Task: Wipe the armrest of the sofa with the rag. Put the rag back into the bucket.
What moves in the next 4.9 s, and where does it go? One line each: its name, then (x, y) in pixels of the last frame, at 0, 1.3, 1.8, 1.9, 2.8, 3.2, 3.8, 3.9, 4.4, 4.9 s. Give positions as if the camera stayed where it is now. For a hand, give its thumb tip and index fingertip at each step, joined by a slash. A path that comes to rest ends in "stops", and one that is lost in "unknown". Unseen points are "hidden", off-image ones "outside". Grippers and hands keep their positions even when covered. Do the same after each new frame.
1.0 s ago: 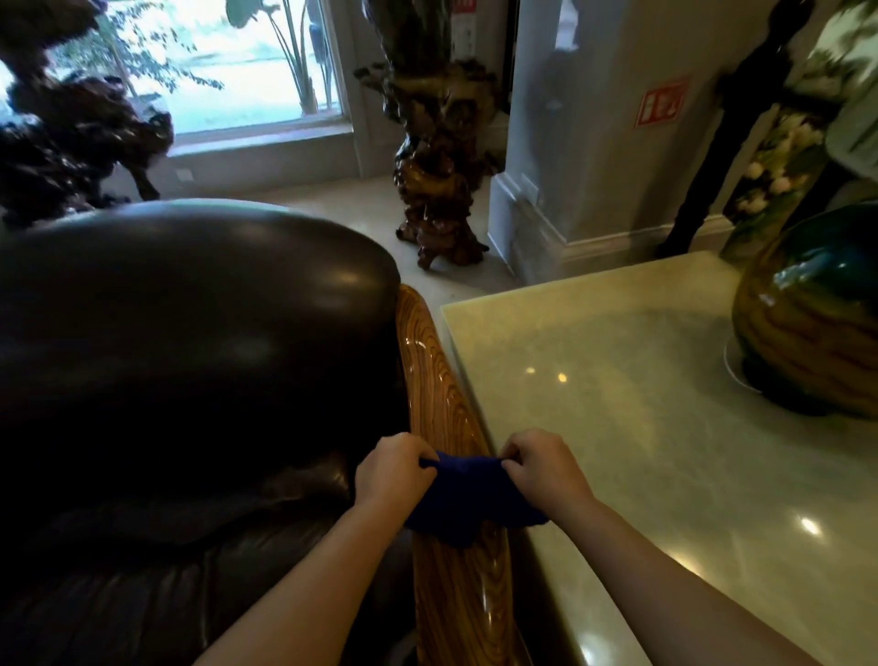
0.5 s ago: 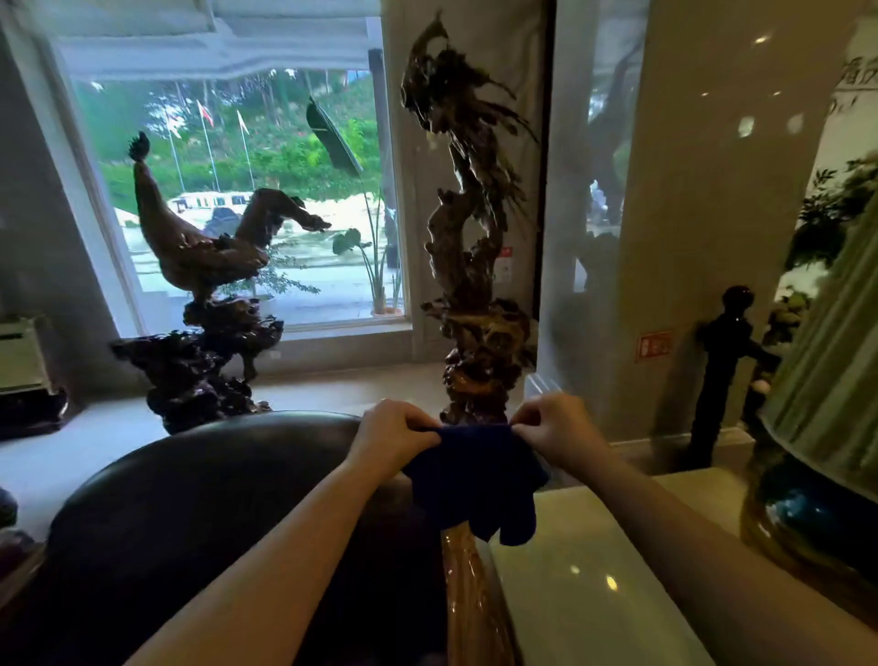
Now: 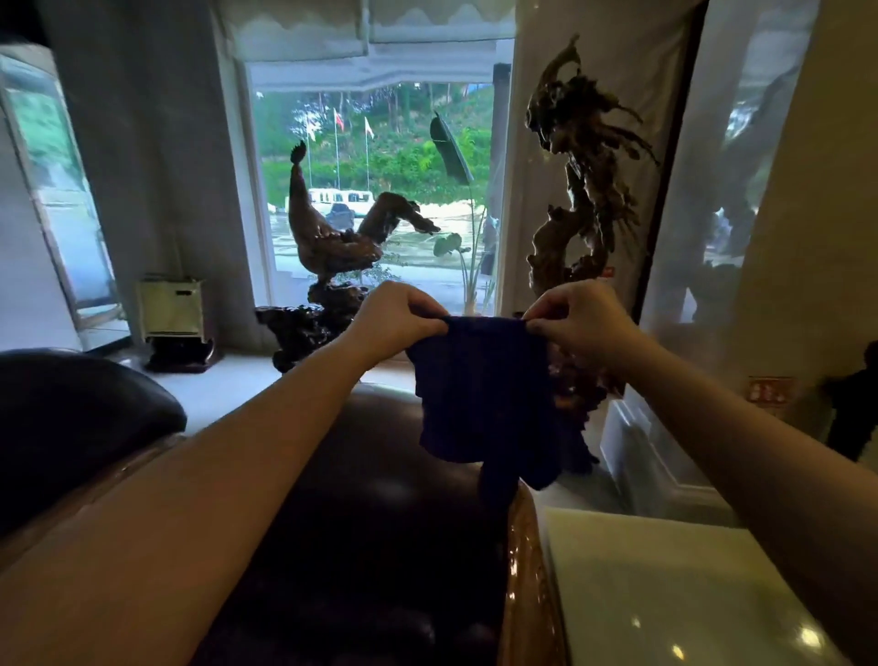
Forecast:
dark blue rag: (487, 394) outside outside outside outside outside outside outside outside outside
left hand: (433, 330)/(440, 319) outside outside outside outside outside outside outside outside outside
right hand: (522, 328)/(517, 324) outside outside outside outside outside outside outside outside outside

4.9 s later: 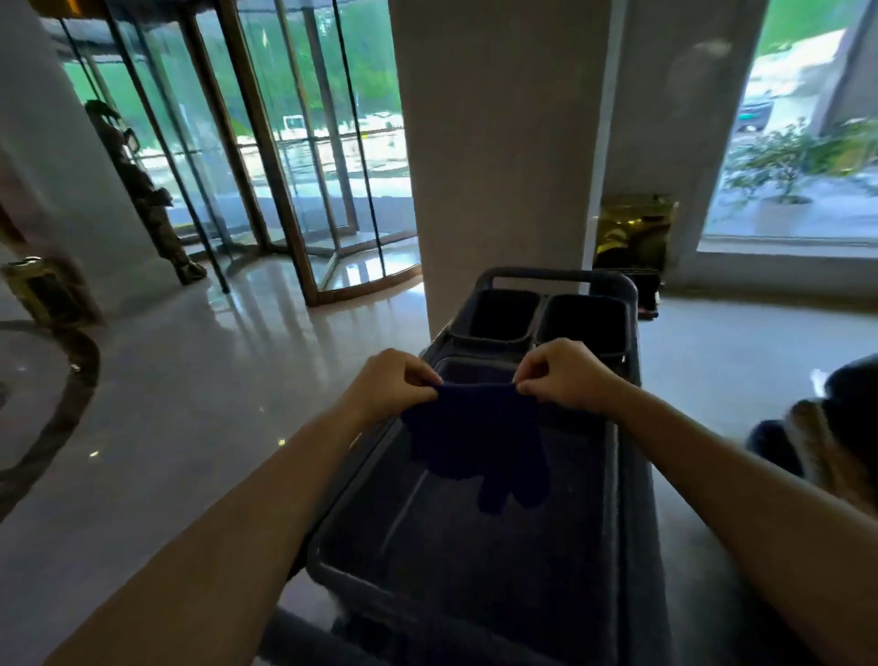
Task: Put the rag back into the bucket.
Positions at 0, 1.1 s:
dark blue rag: (479, 437) (496, 521)
left hand: (431, 396)/(443, 389) (468, 492)/(476, 489)
right hand: (521, 391)/(516, 391) (536, 507)/(531, 507)

